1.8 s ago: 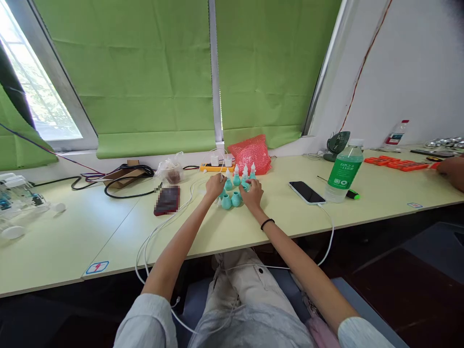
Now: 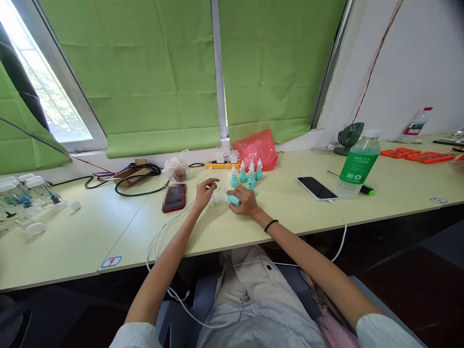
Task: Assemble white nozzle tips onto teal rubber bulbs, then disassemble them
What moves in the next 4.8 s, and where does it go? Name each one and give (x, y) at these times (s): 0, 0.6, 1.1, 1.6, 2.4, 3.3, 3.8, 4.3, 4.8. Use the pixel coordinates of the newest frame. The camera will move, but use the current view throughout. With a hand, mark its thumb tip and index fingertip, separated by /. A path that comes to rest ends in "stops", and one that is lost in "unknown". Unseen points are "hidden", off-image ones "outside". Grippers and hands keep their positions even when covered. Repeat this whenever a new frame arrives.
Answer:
teal rubber bulb: (233, 199) (237, 195) (236, 197) (236, 198) (235, 197) (236, 195) (237, 194) stops
left hand: (215, 185)/(221, 181) (228, 190)/(232, 188) (228, 189)/(229, 190) (226, 191)/(228, 191) (225, 190)/(225, 192) (225, 189)/(226, 189) (228, 189)/(231, 186) (228, 188)/(228, 189) (217, 189)/(219, 189)
right hand: (232, 202)/(227, 194) (235, 199)/(233, 190) (235, 199)/(232, 192) (235, 200)/(231, 194) (235, 199)/(229, 194) (236, 197)/(231, 191) (236, 196)/(232, 190) (236, 196)/(232, 190) (238, 193)/(236, 186)

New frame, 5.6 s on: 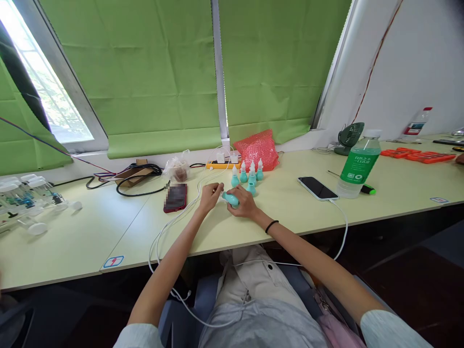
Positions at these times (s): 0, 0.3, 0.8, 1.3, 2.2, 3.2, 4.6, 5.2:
teal rubber bulb: (232, 200) (231, 202) (230, 202) (229, 200) (263, 177) hidden (261, 189) (261, 189)
left hand: (222, 184)/(223, 192) (225, 188)/(223, 202) (224, 186)/(222, 202) (224, 183)/(222, 195) (218, 189)/(215, 187) (213, 184)/(214, 184) (212, 183)/(219, 185) (206, 181)/(216, 184)
right hand: (230, 203)/(227, 195) (226, 203)/(227, 196) (224, 203)/(228, 201) (225, 200)/(226, 197) (257, 174)/(261, 171) unknown

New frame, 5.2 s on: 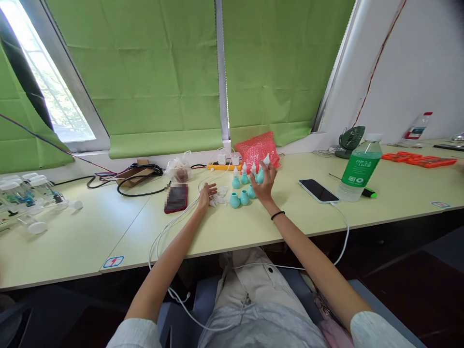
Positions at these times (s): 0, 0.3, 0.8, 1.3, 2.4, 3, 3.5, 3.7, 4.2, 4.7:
teal rubber bulb: hidden (232, 200) (231, 199) (231, 200) (233, 200) (238, 196) stops
white nozzle tip: (267, 160) (223, 198) (223, 197) (221, 195) (221, 193) (230, 192) (231, 190) stops
left hand: (207, 182)/(218, 185) (205, 179)/(213, 189) (228, 188)/(220, 199) (224, 188)/(226, 192) (222, 196)/(223, 189) (231, 193)/(232, 193) stops
right hand: (253, 174)/(259, 162) (229, 203)/(220, 201) (230, 205)/(221, 202) (229, 205)/(220, 202) (226, 200)/(225, 190) (231, 196)/(231, 187) (233, 193)/(230, 187) stops

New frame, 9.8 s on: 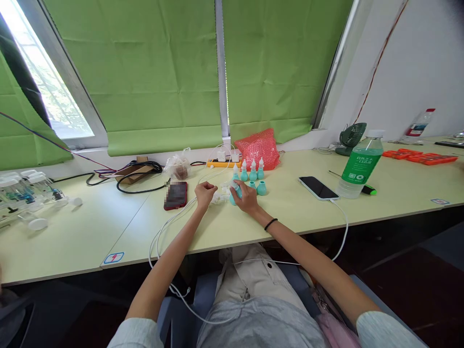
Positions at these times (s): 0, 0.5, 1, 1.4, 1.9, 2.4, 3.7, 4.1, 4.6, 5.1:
teal rubber bulb: (237, 190) (231, 201) (237, 190) (234, 196) (230, 196) (236, 193) (249, 182) (249, 183) (249, 183) hidden
white nozzle tip: (232, 185) (222, 196) (232, 182) (226, 191) (222, 193) hidden (221, 192) stops
right hand: (231, 189)/(233, 182) (224, 201)/(223, 194) (230, 189)/(231, 180) (228, 196)/(231, 193) (227, 198)/(227, 196) (230, 193)/(232, 190) (243, 180)/(243, 181) (242, 181)/(241, 181) stops

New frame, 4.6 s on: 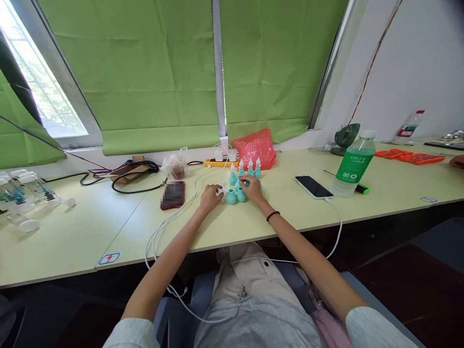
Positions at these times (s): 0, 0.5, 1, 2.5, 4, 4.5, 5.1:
teal rubber bulb: (233, 180) (233, 180) (233, 176) (220, 206) (224, 198) (227, 200) (228, 200)
white nozzle tip: (233, 169) (233, 169) (232, 166) (219, 193) (215, 190) (217, 196) (216, 190)
left hand: (222, 193)/(223, 189) (221, 187)/(221, 185) (236, 166)/(233, 162) (222, 181)/(223, 186) (213, 181)/(217, 182) (223, 188)/(226, 188) (224, 189)/(227, 190)
right hand: (241, 181)/(238, 180) (239, 181)/(238, 184) (233, 186)/(234, 182) (217, 214)/(215, 200) (223, 202)/(218, 198) (226, 203)/(221, 200) (226, 203)/(222, 198)

